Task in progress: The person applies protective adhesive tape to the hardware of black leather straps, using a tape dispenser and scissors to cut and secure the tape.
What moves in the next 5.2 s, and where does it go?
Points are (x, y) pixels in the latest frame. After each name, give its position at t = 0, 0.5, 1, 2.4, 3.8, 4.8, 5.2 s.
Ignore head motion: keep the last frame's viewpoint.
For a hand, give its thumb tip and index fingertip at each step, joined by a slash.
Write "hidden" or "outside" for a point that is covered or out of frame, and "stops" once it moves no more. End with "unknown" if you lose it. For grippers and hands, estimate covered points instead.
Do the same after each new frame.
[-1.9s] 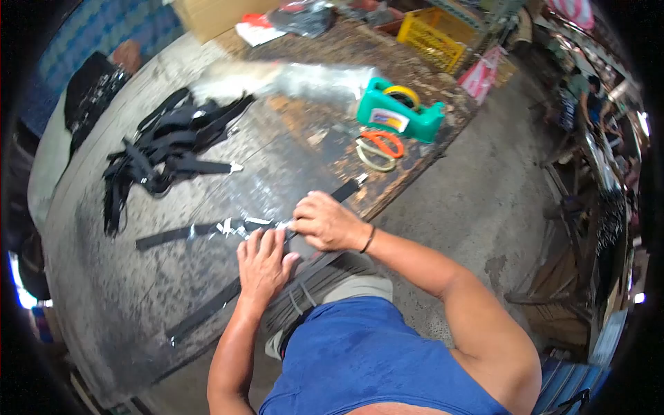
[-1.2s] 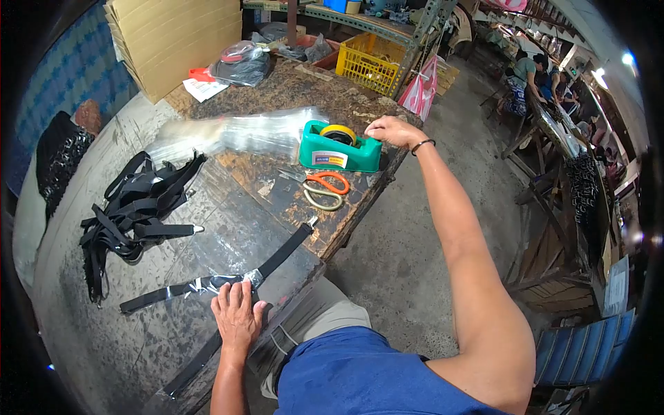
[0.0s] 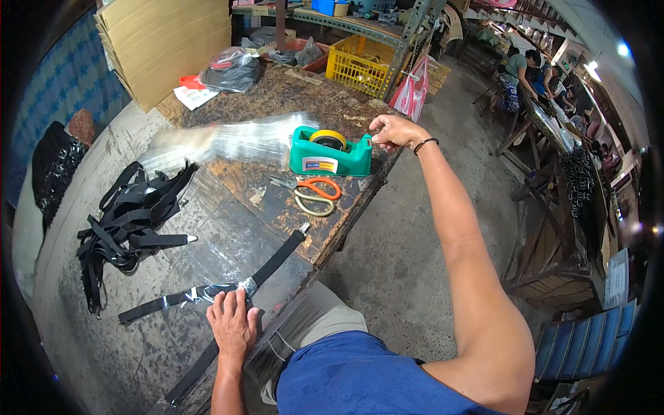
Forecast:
piece of clear adhesive tape: (368, 137) (372, 137) (377, 141) (335, 299) (238, 283) (242, 286) (244, 286)
right hand: (373, 140)/(373, 131) (379, 140)/(376, 134) (389, 146)/(380, 137) (334, 297)/(338, 302) (243, 284)/(246, 280) (247, 285)/(246, 275) (245, 282)/(239, 266)

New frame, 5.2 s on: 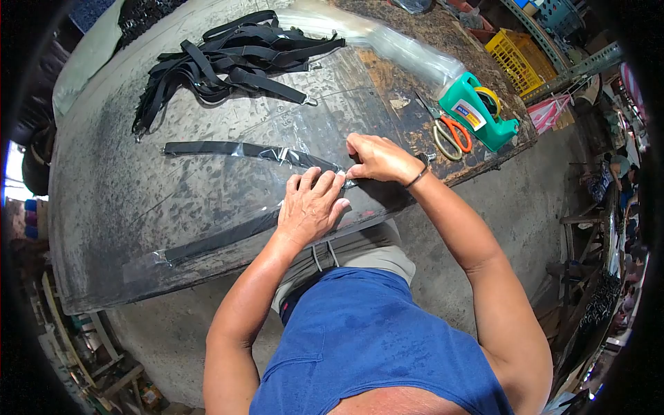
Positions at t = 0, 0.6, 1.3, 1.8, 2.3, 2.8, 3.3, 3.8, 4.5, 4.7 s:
black Y-shaped strap in clear plastic sleeves: (308, 164) (308, 164) (308, 164) (308, 164) (316, 163) (319, 163) (304, 156) (276, 144) (264, 145) (264, 143)
left hand: (346, 203)/(342, 176) (336, 200)/(340, 176) (336, 201)/(342, 177) (334, 201)/(342, 177) (336, 201)/(343, 175) (324, 180)/(325, 161) (303, 167)/(305, 163) (260, 131)/(268, 134) (242, 137)/(252, 140) (247, 139)/(255, 137)
right hand: (351, 172)/(354, 152) (353, 215)/(351, 175) (354, 171)/(353, 165) (352, 186)/(355, 171) (363, 190)/(364, 171) (354, 145)/(362, 142) (306, 114)/(318, 124) (301, 70)/(298, 74) (276, 140)/(276, 138) (275, 139)/(267, 127)

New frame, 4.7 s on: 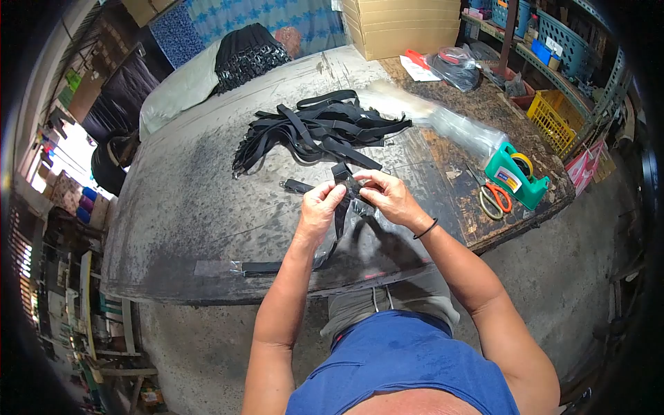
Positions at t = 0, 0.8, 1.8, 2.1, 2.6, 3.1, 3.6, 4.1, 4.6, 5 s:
black Y-shaped strap in clear plastic sleeves: (347, 199) (358, 190) (305, 53) (341, 56) (369, 157) (377, 195) (383, 221) (387, 221) (386, 224) (382, 225)
left hand: (344, 188)/(348, 187) (366, 192)/(367, 186) (268, 86)/(372, 82) (313, 161)/(420, 135) unknown
right hand: (362, 191)/(357, 182) (355, 167)/(355, 171) outside unknown

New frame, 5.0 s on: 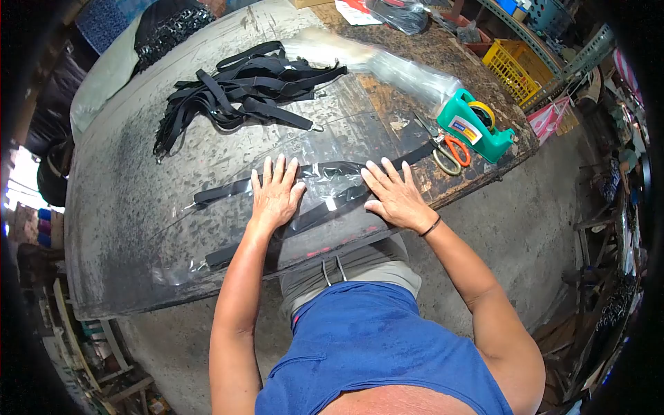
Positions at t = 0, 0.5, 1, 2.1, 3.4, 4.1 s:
left hand: (302, 184)/(293, 159) (308, 233)/(297, 201) (274, 257)/(256, 232) (207, 272)/(202, 267) unknown
right hand: (368, 203)/(366, 171) (359, 221)/(357, 183) (336, 239)/(333, 201) (309, 266)/(288, 232) (302, 273)/(275, 242) (261, 283)/(244, 255)

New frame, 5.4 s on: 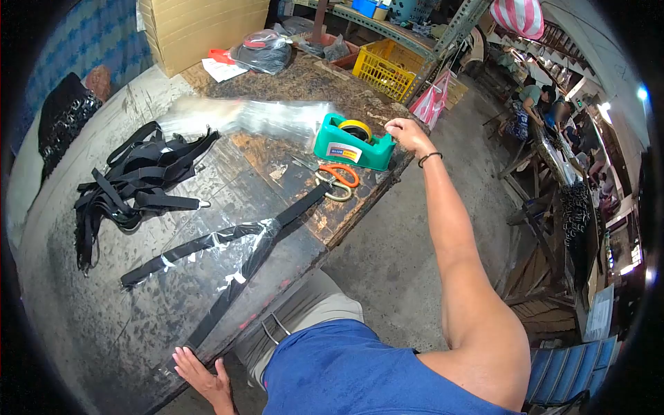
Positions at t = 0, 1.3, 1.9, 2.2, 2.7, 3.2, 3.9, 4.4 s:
piece of clear adhesive tape: hidden (395, 134) (394, 135) (400, 156) (322, 279) (332, 282) (333, 287) (257, 306)
right hand: (388, 127)/(387, 127) (399, 140)/(394, 130) (397, 142)/(393, 131) (400, 166)/(399, 156) (327, 287)/(326, 282) (329, 279)/(336, 280) (329, 287)/(334, 289) (260, 305)/(264, 301)

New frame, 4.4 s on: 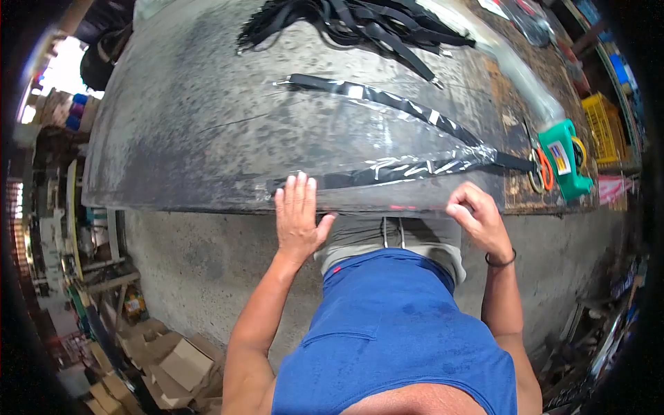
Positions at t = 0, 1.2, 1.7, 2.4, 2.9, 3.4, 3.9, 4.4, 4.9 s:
piece of clear adhesive tape: (449, 206) (314, 174) (327, 178) hidden hidden hidden hidden hidden hidden
left hand: (330, 216)/(311, 180) (332, 217)/(309, 181) (332, 218)/(310, 182) (331, 218)/(310, 181) (308, 150)/(296, 118) (335, 104)/(334, 78) (279, 107)/(265, 93) (238, 90)/(226, 107) (234, 76)/(236, 77)
right hand: (450, 208)/(453, 207) (325, 181)/(327, 173) (337, 176)/(333, 141) (334, 223)/(324, 171) (485, 185)/(508, 161) (498, 158)/(509, 137) (506, 159)/(519, 125) (500, 167)/(522, 144) (500, 167)/(524, 145)

